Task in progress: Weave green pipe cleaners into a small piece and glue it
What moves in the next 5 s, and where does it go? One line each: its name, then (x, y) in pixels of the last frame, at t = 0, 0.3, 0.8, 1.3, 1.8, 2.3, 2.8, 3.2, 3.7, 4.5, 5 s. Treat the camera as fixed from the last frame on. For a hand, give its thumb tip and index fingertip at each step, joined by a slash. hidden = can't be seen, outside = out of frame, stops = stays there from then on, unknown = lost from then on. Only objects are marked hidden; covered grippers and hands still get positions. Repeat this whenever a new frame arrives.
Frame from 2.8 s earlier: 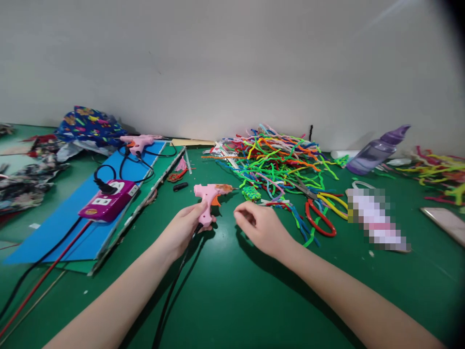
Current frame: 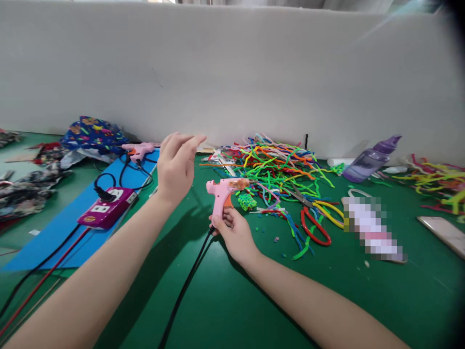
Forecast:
pink hot glue gun: (222, 192) (228, 193) (226, 194) (223, 194) (219, 194) (219, 195) (223, 193) (221, 195) (214, 202) (219, 204) (219, 204)
long translucent glue stick: (157, 167) (152, 180) (147, 195) (148, 196) (149, 201) (159, 204) (158, 202) (149, 213) (116, 232) (132, 262) (137, 257)
left hand: (194, 152)/(205, 138) (198, 171)/(206, 156) (193, 191)/(200, 185) (193, 193)/(198, 189) (194, 196)/(199, 192) (196, 195)/(200, 191) (198, 197)/(202, 190) (198, 199)/(200, 193) (188, 208)/(188, 207) (196, 217)/(196, 214) (196, 219)/(196, 216)
right hand: (213, 217)/(215, 214) (217, 215)/(219, 214) (217, 214)/(217, 215) (213, 217)/(213, 216) (212, 220)/(208, 224) (212, 221)/(210, 226) (220, 217)/(218, 221) (216, 216)/(218, 221) (212, 228)/(213, 225) (217, 223)/(224, 223) (219, 224)/(231, 213)

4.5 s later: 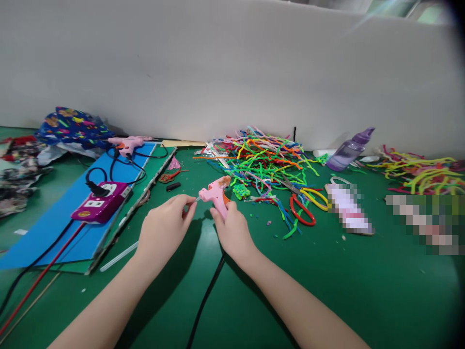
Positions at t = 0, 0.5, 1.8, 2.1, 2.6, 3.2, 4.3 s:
pink hot glue gun: (216, 193) (216, 193) (219, 203) stops
long translucent glue stick: (147, 239) (149, 239) (143, 232) (141, 234) stops
left hand: (195, 205)/(194, 203) (196, 207)/(195, 205) (198, 212)/(197, 210) (197, 213)/(196, 210) (194, 214)/(194, 211) stops
right hand: (215, 210)/(221, 210) (217, 211)/(227, 202) (220, 219)/(229, 219) stops

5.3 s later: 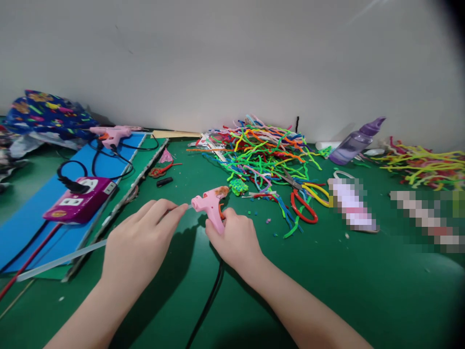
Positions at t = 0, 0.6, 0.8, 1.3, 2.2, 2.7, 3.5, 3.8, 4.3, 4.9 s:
long translucent glue stick: (105, 243) (110, 241) (109, 241) (108, 247) (93, 268) (114, 257) (118, 254) (115, 232) (122, 250) (113, 254)
left hand: (176, 218)/(184, 208) (176, 217)/(186, 208) (176, 218)/(186, 208) (180, 216)/(183, 209) (178, 222)/(178, 216) (182, 220)/(184, 214) (184, 219)/(186, 213) (178, 219)/(187, 211) (185, 218)/(187, 213) (182, 218)/(183, 210)

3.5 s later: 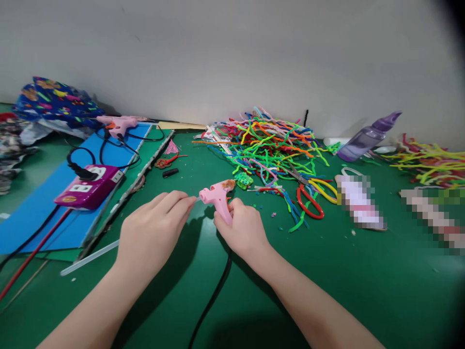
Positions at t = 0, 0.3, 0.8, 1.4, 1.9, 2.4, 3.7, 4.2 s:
pink hot glue gun: (218, 195) (218, 197) (218, 196) (213, 195) (216, 193) (213, 187) (223, 199) (222, 198)
long translucent glue stick: (127, 238) (123, 218) (130, 235) (122, 237) (120, 237) (122, 234) (139, 243) (135, 237)
left hand: (190, 209)/(192, 202) (184, 209)/(193, 201) (191, 208)/(193, 203) (188, 208)/(190, 200) (188, 208)/(188, 200) (184, 202)/(186, 195) (195, 214)/(193, 211) (194, 214)/(194, 208)
right hand: (221, 213)/(229, 215) (220, 216)/(227, 215) (219, 215)/(227, 215) (215, 215)/(224, 213) (214, 214)/(227, 204) (212, 205)/(222, 193) (220, 226)/(230, 210) (222, 226)/(231, 212)

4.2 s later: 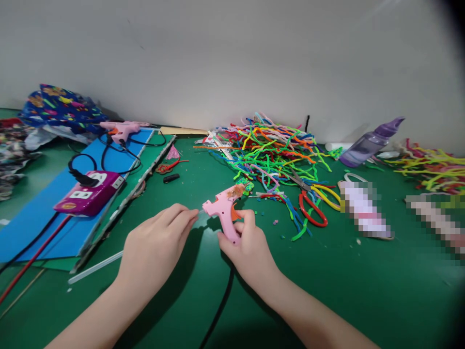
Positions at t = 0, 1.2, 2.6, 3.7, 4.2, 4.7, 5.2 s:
pink hot glue gun: (223, 206) (202, 182) (198, 178) stops
long translucent glue stick: (133, 248) (137, 221) (134, 219) (147, 210) stops
small woven green pipe cleaner piece: (246, 185) (246, 185) (246, 185) (246, 185) (245, 185) (252, 205) (247, 222)
left hand: (194, 222)/(195, 216) (185, 188)/(181, 193) (175, 188)/(175, 191) (247, 239)/(241, 240) (280, 273)/(272, 272) (242, 227)/(235, 234) (235, 227)/(235, 217)
right hand: (223, 235)/(233, 220) (204, 199)/(212, 190) (199, 197)/(205, 196) (253, 197)/(250, 193) (250, 188)/(249, 189) (261, 203)/(258, 203) (260, 223)/(256, 221)

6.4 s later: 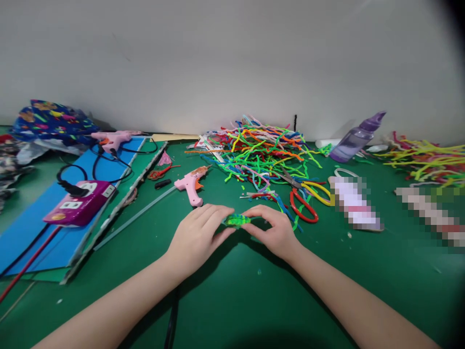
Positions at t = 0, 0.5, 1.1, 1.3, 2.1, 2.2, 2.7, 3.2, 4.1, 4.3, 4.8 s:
small woven green pipe cleaner piece: (237, 221) (236, 222) (235, 225) (234, 224) (236, 222) (235, 223) (233, 221) (230, 227) (232, 227) (231, 226) (234, 228)
left hand: (232, 230)/(232, 217) (229, 226)/(231, 220) (229, 227)/(231, 223) (228, 228)/(230, 223) (235, 229)/(238, 218) (235, 227)/(237, 217) (229, 222)/(229, 213) (227, 220)/(230, 217) (232, 237)/(234, 219) stops
right hand: (245, 227)/(243, 220) (242, 230)/(239, 218) (241, 231)/(238, 220) (240, 235)/(238, 220) (247, 224)/(243, 213) (247, 223)/(241, 217) (244, 223)/(241, 216) (241, 232)/(233, 227) (237, 239)/(236, 215) (242, 236)/(237, 216) (245, 238)/(239, 221)

